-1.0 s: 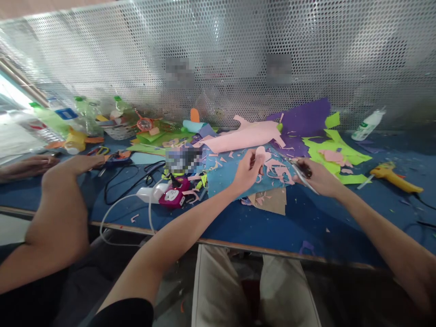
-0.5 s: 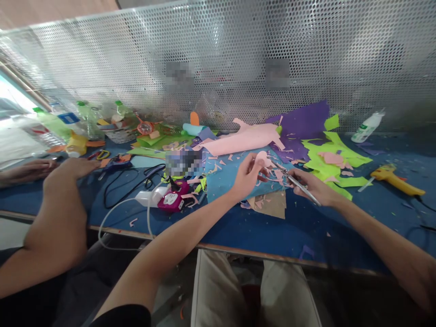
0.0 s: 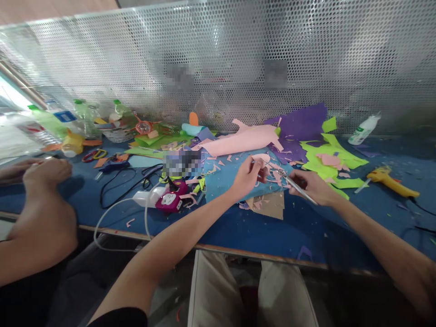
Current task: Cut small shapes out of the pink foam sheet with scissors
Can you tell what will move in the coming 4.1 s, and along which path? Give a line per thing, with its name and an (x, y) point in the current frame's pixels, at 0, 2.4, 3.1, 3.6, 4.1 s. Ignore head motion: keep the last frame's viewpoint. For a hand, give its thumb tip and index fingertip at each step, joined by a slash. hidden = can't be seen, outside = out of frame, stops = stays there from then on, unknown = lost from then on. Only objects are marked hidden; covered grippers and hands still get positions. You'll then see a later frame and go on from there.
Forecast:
metal scissors: (290, 181) hidden (284, 181) (294, 169) (303, 157)
small pink foam cutout: (262, 161) (270, 162) (270, 162) (265, 159) (279, 179)
left hand: (265, 159)/(262, 168) (269, 164)/(265, 178) (269, 164)/(264, 178) (264, 161)/(264, 173) (275, 182)/(265, 189)

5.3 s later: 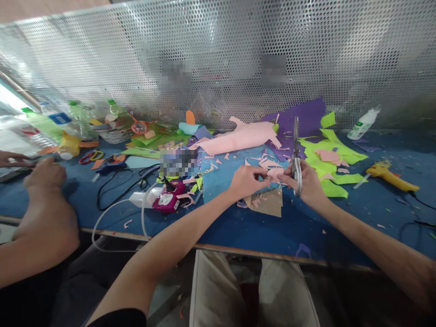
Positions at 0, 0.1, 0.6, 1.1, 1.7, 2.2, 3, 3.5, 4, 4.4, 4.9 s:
metal scissors: (296, 156) (296, 156) (300, 155) (296, 156) (297, 156) (318, 152) (324, 173) stops
left hand: (269, 179)/(268, 184) (268, 180)/(268, 183) (268, 177)/(269, 179) (268, 179)/(268, 181) (267, 176)/(267, 177) (265, 170)/(262, 175) (269, 173)/(268, 174) (210, 142)/(200, 139) unknown
right hand: (279, 176)/(290, 170) (279, 176)/(290, 170) (282, 173)/(292, 170) (279, 176)/(288, 170) (280, 175)/(291, 169) (303, 157)/(305, 167) (275, 182)/(275, 183) (281, 176)/(279, 158) (281, 176)/(279, 157) (283, 174)/(280, 155) (285, 171)/(285, 151)

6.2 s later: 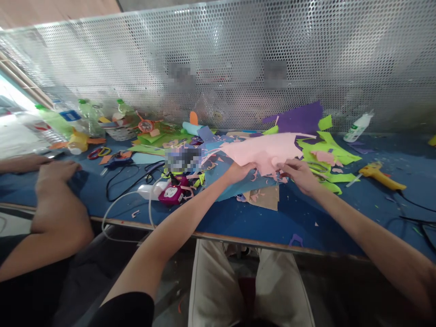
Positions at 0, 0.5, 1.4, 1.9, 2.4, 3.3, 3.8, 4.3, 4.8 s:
metal scissors: (317, 169) (317, 169) (317, 169) (317, 169) (317, 169) (305, 166) (301, 165) (300, 160) (298, 154)
small pink foam cutout: (277, 163) (272, 166) (270, 167) (269, 169) (268, 170) (242, 152) (229, 143) (233, 146) (233, 144)
large pink foam sheet: (259, 151) (260, 156) (260, 155) (259, 155) (259, 154) (238, 143) (228, 138) (233, 138) (235, 138)
left hand: (256, 164)/(257, 167) (266, 162)/(269, 163) (267, 163)/(264, 170) unknown
right hand: (279, 166)/(278, 172) (273, 169)/(277, 177) (279, 165)/(279, 178) (278, 167)/(281, 180) (274, 169)/(274, 172) (286, 165)/(286, 168) (307, 173)/(304, 165) unknown

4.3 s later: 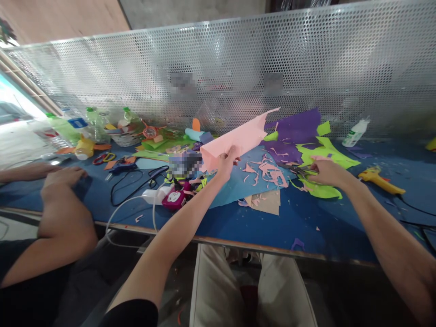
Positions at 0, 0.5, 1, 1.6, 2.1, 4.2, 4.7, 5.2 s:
metal scissors: (300, 165) (298, 159) (278, 174) stops
small pink foam cutout: (235, 151) (235, 150) (248, 155) (256, 159) (257, 161) (261, 167) stops
large pink foam sheet: (235, 144) (237, 143) (244, 147) (252, 149) (252, 152) (255, 157) stops
left hand: (235, 146)/(237, 158) (236, 144)/(239, 159) (248, 150)/(252, 169) (257, 156)/(255, 179) (258, 157)/(259, 178) (261, 164)/(260, 185) stops

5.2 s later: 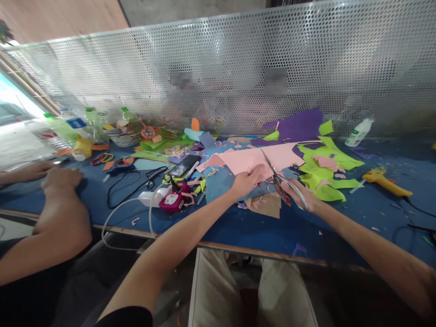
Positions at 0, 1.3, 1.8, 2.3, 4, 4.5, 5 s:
small pink foam cutout: (262, 169) (238, 149) (242, 153) (252, 153) stops
large pink foam sheet: (256, 160) (245, 142) (246, 145) stops
left hand: (262, 167)/(260, 187) (242, 150)/(232, 156) (244, 155)/(233, 157) (256, 157)/(250, 157) (262, 158)/(252, 168) (258, 158)/(252, 164) (258, 159)/(254, 163)
right hand: (282, 184)/(281, 194) (273, 185)/(276, 189) (276, 187)/(275, 191) (280, 182)/(274, 187) (284, 190)/(271, 193) (284, 191)/(276, 196) (286, 189)/(279, 196)

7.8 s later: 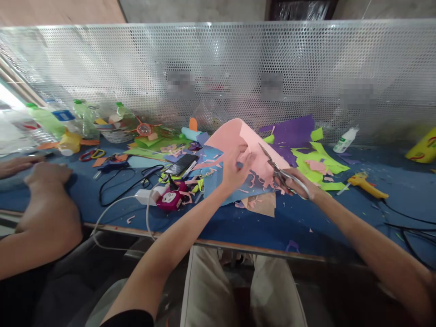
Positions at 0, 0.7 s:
metal scissors: (278, 171) (263, 165)
large pink foam sheet: (244, 145) (235, 145)
left hand: (255, 155)/(250, 156) (248, 152)/(241, 165)
right hand: (288, 181)/(279, 187) (273, 175)/(261, 179)

